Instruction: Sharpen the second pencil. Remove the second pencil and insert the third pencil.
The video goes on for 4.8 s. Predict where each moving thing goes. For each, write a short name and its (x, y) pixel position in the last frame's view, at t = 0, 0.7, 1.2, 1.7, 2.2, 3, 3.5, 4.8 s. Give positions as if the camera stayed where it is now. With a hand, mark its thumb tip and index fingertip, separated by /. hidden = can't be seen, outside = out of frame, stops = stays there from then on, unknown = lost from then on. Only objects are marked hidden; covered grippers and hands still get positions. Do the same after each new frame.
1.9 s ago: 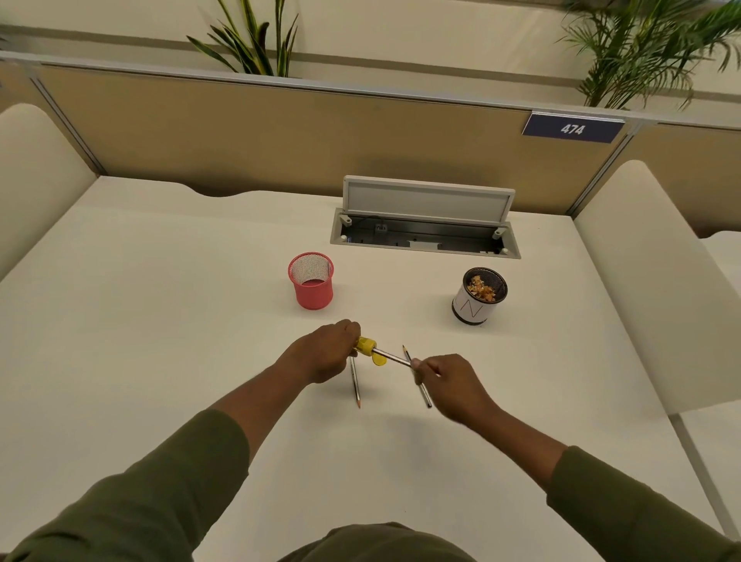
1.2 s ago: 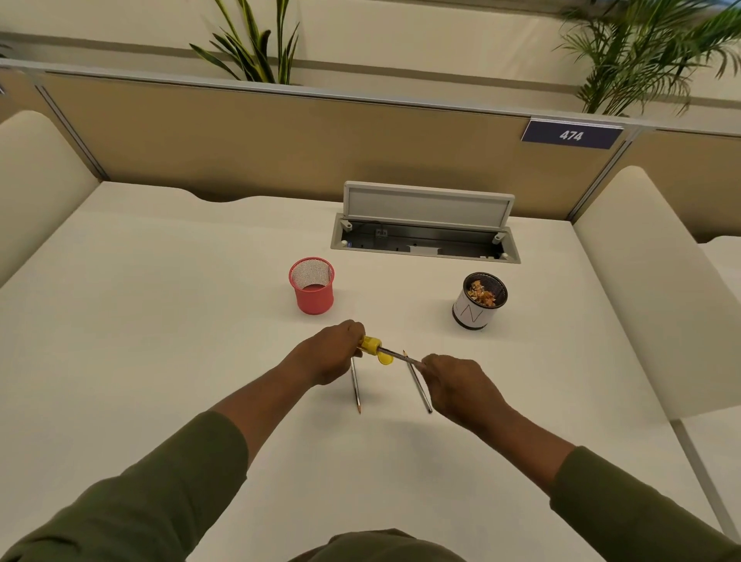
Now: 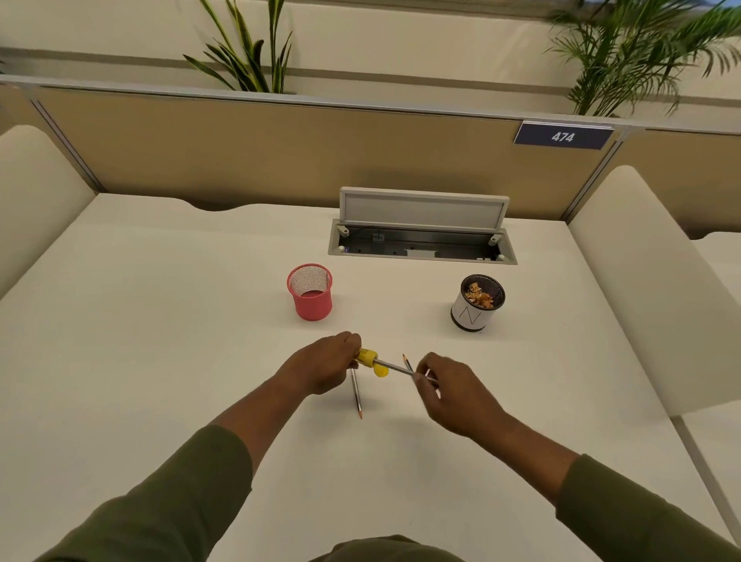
yellow pencil sharpener: (366, 357) (364, 351) (371, 350) (367, 349) (369, 349) (364, 343) (365, 350) (339, 342)
silver and black pencil: (403, 371) (399, 364) (407, 367) (403, 359) (406, 365) (399, 360) (399, 368) (416, 386)
left hand: (350, 359)/(350, 357) (349, 352)/(349, 353) (351, 351)/(362, 349) (354, 355)/(354, 353) (356, 354)/(358, 349) (349, 346)/(354, 342) (344, 349)/(355, 347) (334, 354)/(327, 358)
right hand: (416, 376)/(422, 381) (412, 365)/(415, 380) (421, 364)/(421, 383) (420, 368)/(430, 369) (417, 368)/(421, 380) (406, 370)/(412, 373) (409, 366)/(413, 381) (403, 387)/(409, 392)

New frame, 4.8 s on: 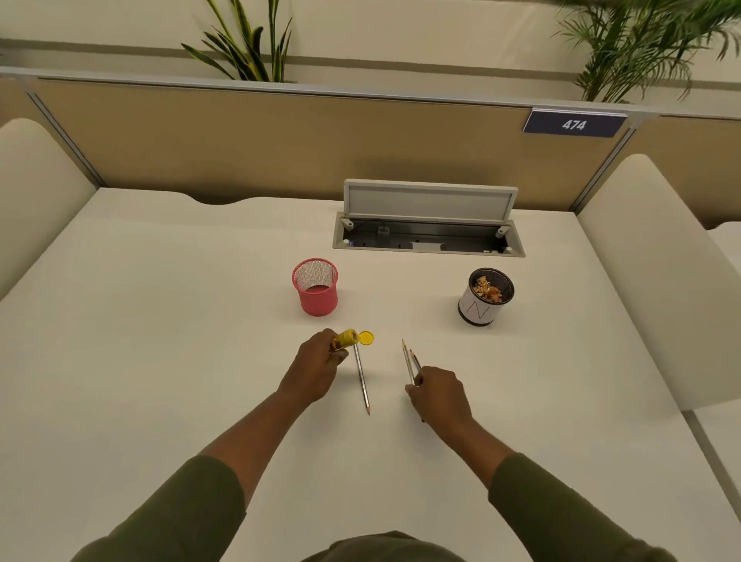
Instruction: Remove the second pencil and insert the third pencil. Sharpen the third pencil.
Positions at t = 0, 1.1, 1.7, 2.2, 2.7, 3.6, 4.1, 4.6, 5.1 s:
yellow pencil sharpener: (346, 338) (329, 350) (335, 347) (364, 351) (371, 354) (372, 346) (367, 346) (372, 345) (373, 342)
silver and black pencil: (361, 375) (352, 358) (385, 358) (408, 355) (413, 360) (410, 355) (407, 353) (411, 353) (412, 356)
left hand: (341, 351)/(334, 354) (327, 362)/(317, 364) (331, 359)/(320, 363) (357, 362)/(347, 364) (362, 361)/(359, 355) (356, 347)/(356, 348) (352, 347)/(353, 350) (360, 349)/(358, 348) (356, 340)/(362, 343)
right hand: (411, 383)/(417, 388) (364, 365)/(364, 356) (390, 365)/(385, 358) (420, 358)/(423, 362) (418, 363)/(423, 359) (420, 356)/(417, 376) (419, 367)/(429, 370) (431, 363)/(431, 367) (430, 356)/(430, 371)

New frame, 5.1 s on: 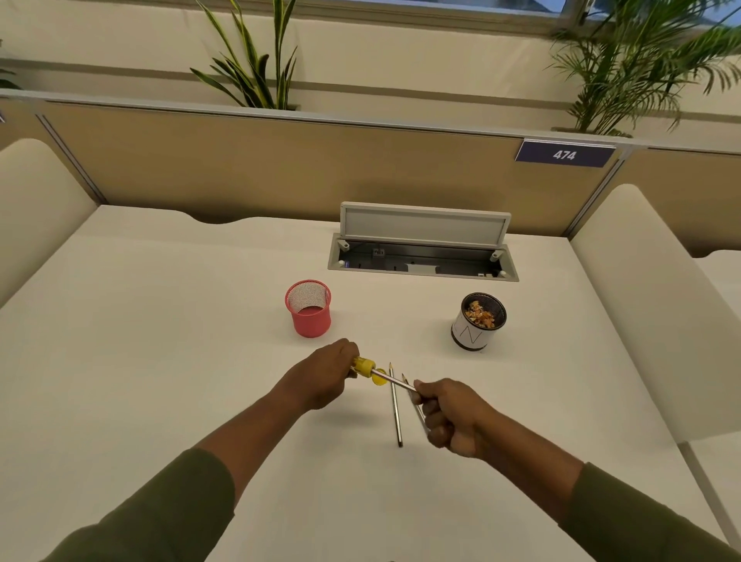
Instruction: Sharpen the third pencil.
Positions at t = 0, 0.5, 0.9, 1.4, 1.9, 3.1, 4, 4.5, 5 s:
silver and black pencil: (401, 384) (399, 376) (399, 382) (397, 378) (399, 373) (406, 377) (413, 393) (412, 388) (405, 387)
left hand: (347, 364)/(352, 367) (347, 370)/(349, 371) (348, 369)/(350, 371) (347, 368)/(348, 369) (343, 360)/(344, 360) (347, 354)/(352, 352) (346, 369)/(342, 370) (354, 364)/(345, 368) (354, 374)/(348, 374)
right hand: (420, 382)/(420, 399) (420, 390)/(421, 383) (416, 380)/(412, 400) (410, 392)/(419, 395) (413, 381)/(414, 385) (421, 373)/(419, 402) (425, 399)/(423, 417) (421, 395)/(423, 410) (415, 393)/(420, 397)

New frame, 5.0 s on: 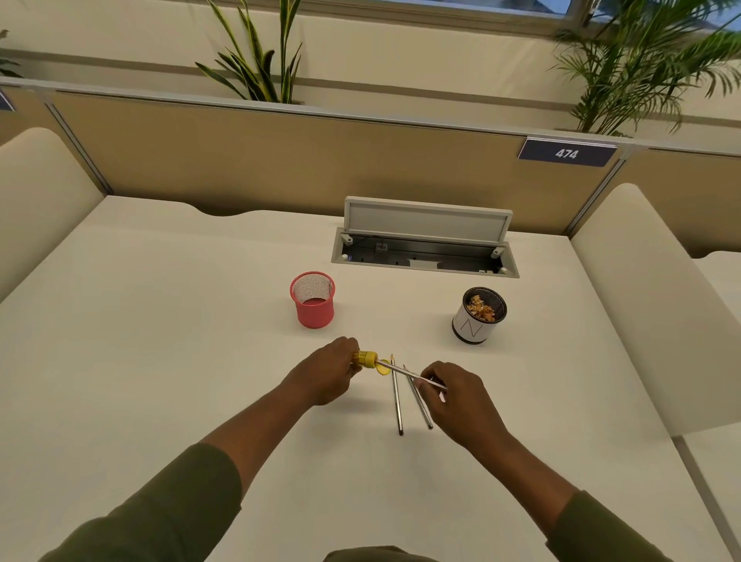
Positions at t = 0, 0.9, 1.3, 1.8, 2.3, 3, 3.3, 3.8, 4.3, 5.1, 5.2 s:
yellow pencil sharpener: (366, 359) (367, 355) (363, 346) (368, 344) (365, 355) (368, 353) stops
silver and black pencil: (408, 374) (403, 372) (400, 359) (402, 361) (398, 368) (404, 365) (403, 364) (408, 360) (406, 364) (408, 358) (407, 364)
left hand: (357, 363)/(351, 362) (358, 353)/(355, 356) (354, 348)/(350, 347) (356, 342)/(355, 343) (351, 357)/(350, 357) (355, 359)/(352, 356) (354, 356)/(352, 355) (356, 355)/(356, 351) (349, 356)/(360, 354) (352, 354)/(362, 348) (346, 352)/(361, 345)
right hand: (417, 380)/(422, 384) (412, 365)/(414, 390) (411, 372)/(415, 372) (415, 361)/(408, 376) (412, 381)/(417, 374) (425, 378)/(428, 374) (418, 361)/(420, 385) (424, 365)/(419, 372) (423, 361)/(428, 385) (423, 358)/(427, 377) (425, 358)/(423, 379)

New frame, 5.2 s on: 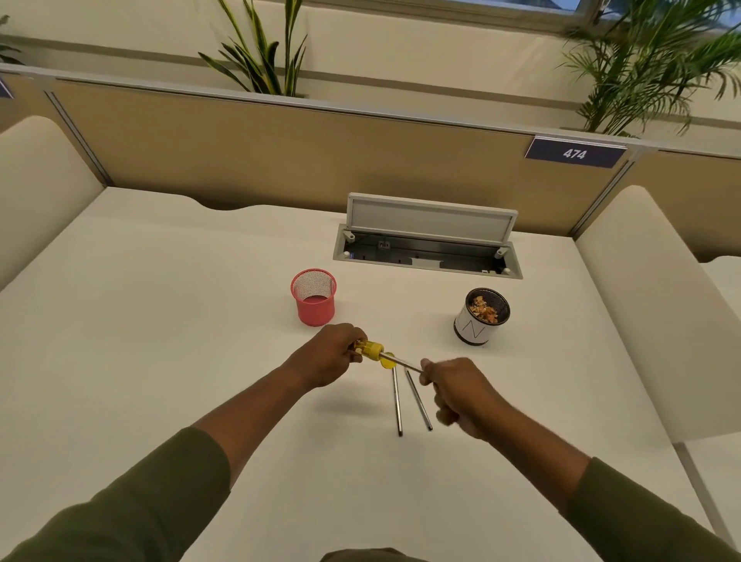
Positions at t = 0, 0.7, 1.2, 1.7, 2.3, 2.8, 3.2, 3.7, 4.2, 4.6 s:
yellow pencil sharpener: (370, 350) (370, 350) (356, 347) (360, 358) (364, 360) (363, 362) (369, 356) (362, 347) stops
silver and black pencil: (409, 366) (408, 370) (412, 377) (411, 383) (403, 375) (399, 377) (404, 371) (401, 360) (401, 364) (398, 367)
left hand: (347, 351)/(362, 345) (342, 350)/(360, 345) (340, 357)/(349, 352) (347, 366)/(352, 360) (349, 364)/(358, 357) (348, 362)/(348, 365) (352, 358)/(356, 356) (347, 351)/(346, 352) stops
right hand: (427, 360)/(424, 382) (422, 363)/(421, 397) (431, 374)/(429, 408) (416, 386)/(422, 400) (419, 383)/(421, 384) (423, 384)/(418, 378) (416, 372)/(424, 397) (422, 370)/(421, 371) (413, 378)/(418, 370) (406, 365)/(404, 380)

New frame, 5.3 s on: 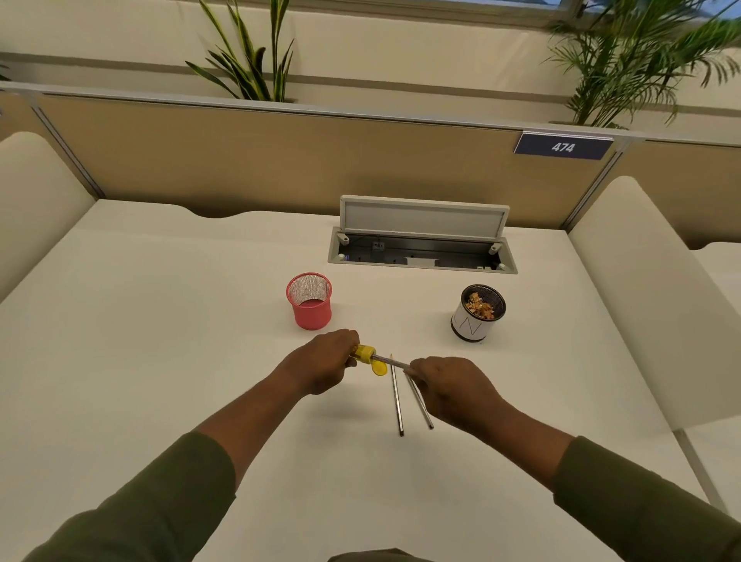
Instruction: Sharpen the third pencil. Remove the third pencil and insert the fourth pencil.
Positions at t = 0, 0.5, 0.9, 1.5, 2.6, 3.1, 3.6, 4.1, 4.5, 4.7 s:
yellow pencil sharpener: (364, 353) (363, 360) (364, 358) (362, 354) (363, 361) (349, 344) (345, 353) (344, 350) (347, 349) (350, 351)
silver and black pencil: (401, 365) (400, 372) (400, 369) (398, 367) (400, 378) (404, 379) (404, 387) (400, 380) (396, 360) (393, 346)
left hand: (348, 356)/(351, 357) (347, 361)/(348, 361) (349, 361)/(351, 363) (349, 358)/(348, 357) (346, 357)/(351, 356) (337, 352)/(339, 352) (339, 363)/(335, 366) (339, 366)/(346, 365) (348, 365)/(353, 365) (352, 367)/(354, 366)
right hand: (410, 370)/(420, 377) (415, 377)/(411, 385) (414, 376)/(419, 368) (408, 372)/(409, 378) (416, 386)/(419, 388) (416, 372)/(413, 408) (414, 396)/(408, 409) (407, 388)/(407, 400) (402, 365)/(396, 361) (403, 348)/(396, 343)

